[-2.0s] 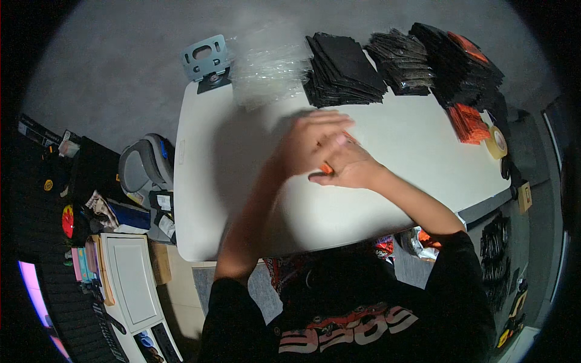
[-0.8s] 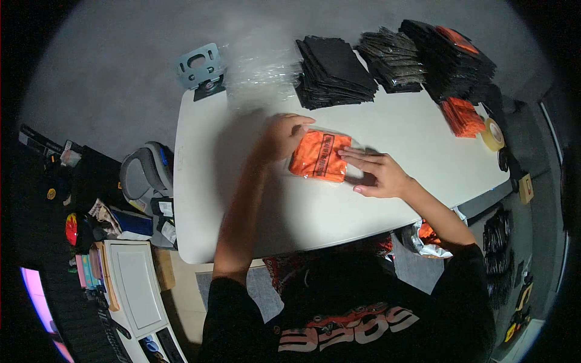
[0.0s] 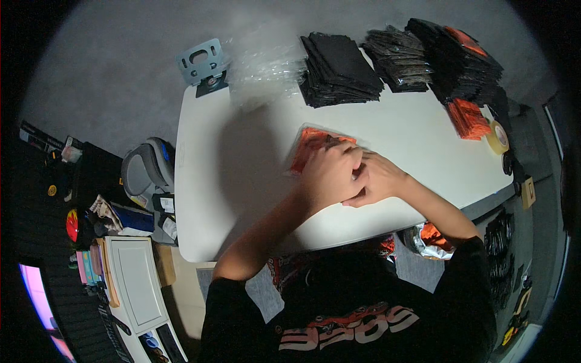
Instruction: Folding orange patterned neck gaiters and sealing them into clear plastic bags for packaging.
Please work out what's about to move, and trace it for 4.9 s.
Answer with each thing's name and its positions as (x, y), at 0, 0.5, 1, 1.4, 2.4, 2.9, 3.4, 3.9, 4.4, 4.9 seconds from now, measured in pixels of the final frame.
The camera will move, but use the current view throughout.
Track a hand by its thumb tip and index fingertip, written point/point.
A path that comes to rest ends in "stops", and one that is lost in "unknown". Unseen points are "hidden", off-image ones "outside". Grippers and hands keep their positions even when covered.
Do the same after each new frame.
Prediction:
orange neck gaiter in a clear plastic bag: (320, 152) (321, 152) (321, 153) (322, 153) (320, 166) (321, 166) (321, 166) (321, 161) (330, 168) (332, 167)
left hand: (365, 173)/(350, 166) (364, 169)/(352, 164) (351, 185)/(359, 170) (356, 185)/(365, 176) (367, 203)/(374, 198) (368, 208)/(369, 204) (370, 212)/(370, 207) (351, 167)/(361, 160) (316, 143)/(318, 138) (317, 134)/(315, 136)
right hand: (347, 205)/(342, 177) (343, 199)/(338, 176) (356, 193)/(351, 183) (350, 177)/(332, 163) (337, 180)/(316, 158) (328, 171)/(308, 158) (332, 171)/(307, 163) (337, 192)/(324, 173) (348, 187)/(326, 165) (359, 189)/(336, 169)

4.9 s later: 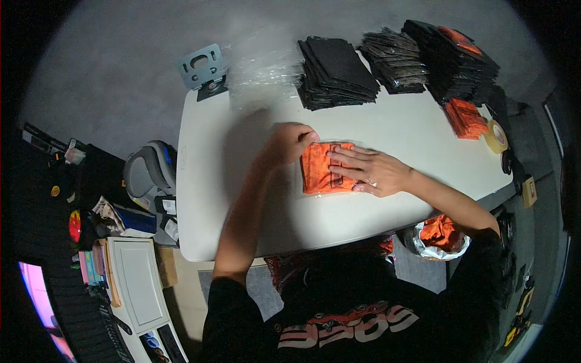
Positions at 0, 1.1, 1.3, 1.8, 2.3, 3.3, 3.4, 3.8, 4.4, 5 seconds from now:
orange neck gaiter in a clear plastic bag: (329, 168) (326, 171) (326, 171) (327, 169) (320, 167) (327, 113) (324, 115) (345, 133) (353, 169) (356, 173)
left hand: (314, 136)/(312, 138) (302, 151)/(302, 142) (302, 149)/(304, 141) (309, 146)/(303, 145) (304, 140)/(297, 129) (300, 102)/(293, 87) (297, 101)/(293, 89) (285, 96)/(297, 109) (325, 141)/(316, 150) (322, 202)/(325, 184)
right hand: (355, 190)/(332, 170) (337, 197)/(319, 162) (336, 197)/(318, 164) (342, 196)/(323, 165) (385, 163)/(380, 153) (340, 121)/(341, 104) (339, 121)/(340, 106) (359, 123)/(349, 115) (365, 158)/(359, 145) (355, 209)/(361, 201)

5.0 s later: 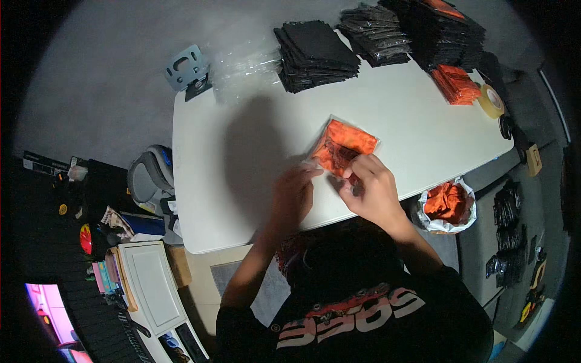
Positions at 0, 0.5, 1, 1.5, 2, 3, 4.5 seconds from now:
orange neck gaiter in a clear plastic bag: (343, 149) (345, 152) (346, 149) (344, 148) (343, 150) (348, 165) (343, 187)
left hand: (313, 182)/(315, 164) (327, 178)/(319, 152) (328, 184)/(322, 155) (330, 183)/(320, 156) (329, 184)/(322, 157) (323, 219)/(325, 177) (301, 158)/(304, 157)
right hand: (346, 185)/(351, 176) (338, 188)/(351, 140) (331, 191)/(344, 135) (332, 178)/(337, 127) (339, 173)/(336, 131) (357, 226)/(354, 188) (360, 154)/(353, 143)

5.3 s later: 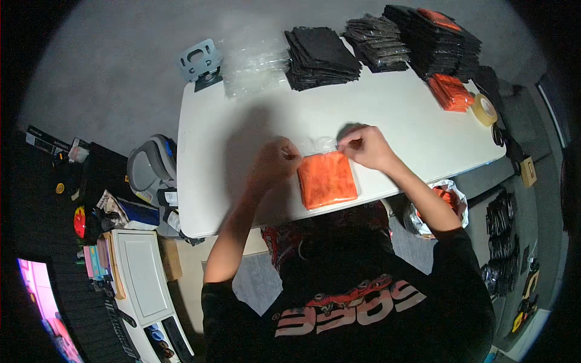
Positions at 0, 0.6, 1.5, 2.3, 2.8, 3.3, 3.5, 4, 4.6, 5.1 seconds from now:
orange neck gaiter in a clear plastic bag: (327, 179) (320, 167) (316, 151) (316, 150) (317, 150) (316, 146) (315, 146) (317, 144) (310, 142) (312, 148)
left hand: (303, 155)/(296, 155) (296, 145)/(287, 143) (288, 129)/(280, 126) (288, 129)/(282, 126) (287, 128)/(287, 126) (285, 127)/(285, 124) (285, 128)/(283, 126) (281, 136)/(283, 128) (301, 132)/(299, 111) (301, 140)/(298, 120)
right hand: (347, 146)/(343, 141) (342, 136)/(339, 130) (327, 121)/(328, 117) (333, 121)/(330, 119) (335, 120)/(332, 118) (336, 118)/(331, 116) (337, 119)/(331, 117) (339, 127)/(332, 118) (309, 132)/(306, 112) (308, 149)/(307, 118)

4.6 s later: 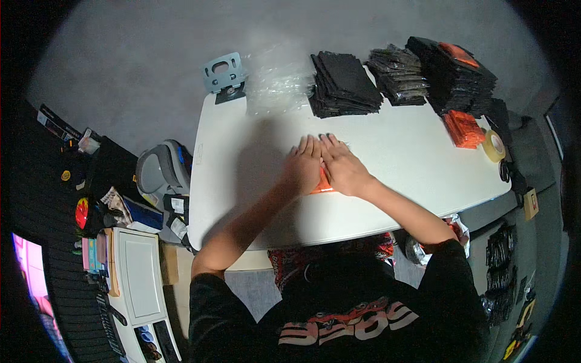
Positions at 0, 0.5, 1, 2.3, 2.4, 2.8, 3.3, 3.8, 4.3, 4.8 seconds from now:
orange neck gaiter in a clear plastic bag: (323, 169) (324, 175) (324, 174) (328, 218) (327, 204) (348, 187) (344, 188) (346, 188) (339, 189) (337, 189)
left hand: (316, 159)/(316, 137) (315, 166)/(313, 145) (318, 167)/(315, 145) (292, 140)/(289, 124) (292, 140)/(290, 124) (295, 142)/(294, 126) (305, 156)/(306, 140) (321, 175)/(322, 170) (330, 189)/(329, 168) (330, 188)/(327, 167)
right hand: (324, 160)/(323, 139) (322, 177)/(323, 146) (318, 181)/(322, 145) (323, 240)/(321, 221) (333, 212)/(333, 207) (373, 159)/(375, 149) (336, 192)/(343, 165) (339, 194)/(353, 162) (332, 207)/(341, 164) (329, 208)/(340, 164)

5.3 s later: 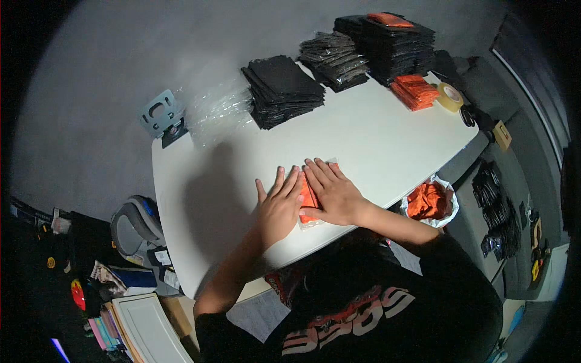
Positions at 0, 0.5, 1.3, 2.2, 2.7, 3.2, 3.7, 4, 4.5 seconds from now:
orange neck gaiter in a clear plastic bag: (311, 192) (324, 197) (413, 87) (414, 91) (410, 92) (401, 89) (410, 91) (412, 90) (411, 87)
left hand: (299, 197)/(298, 175) (296, 195)/(288, 167) (270, 180)/(262, 163) (266, 186)/(264, 168) (261, 183)/(256, 167) (336, 174)/(338, 150) (411, 90)/(389, 89) (416, 90)/(389, 84) (314, 162)/(318, 151)
right hand: (303, 211)/(309, 166) (318, 176)/(321, 170) (428, 78)/(431, 78) (401, 78)/(416, 79) (400, 78)/(414, 78) (409, 76)/(420, 79) (413, 74)/(423, 89) (410, 79)/(419, 86) (413, 64)/(411, 66)

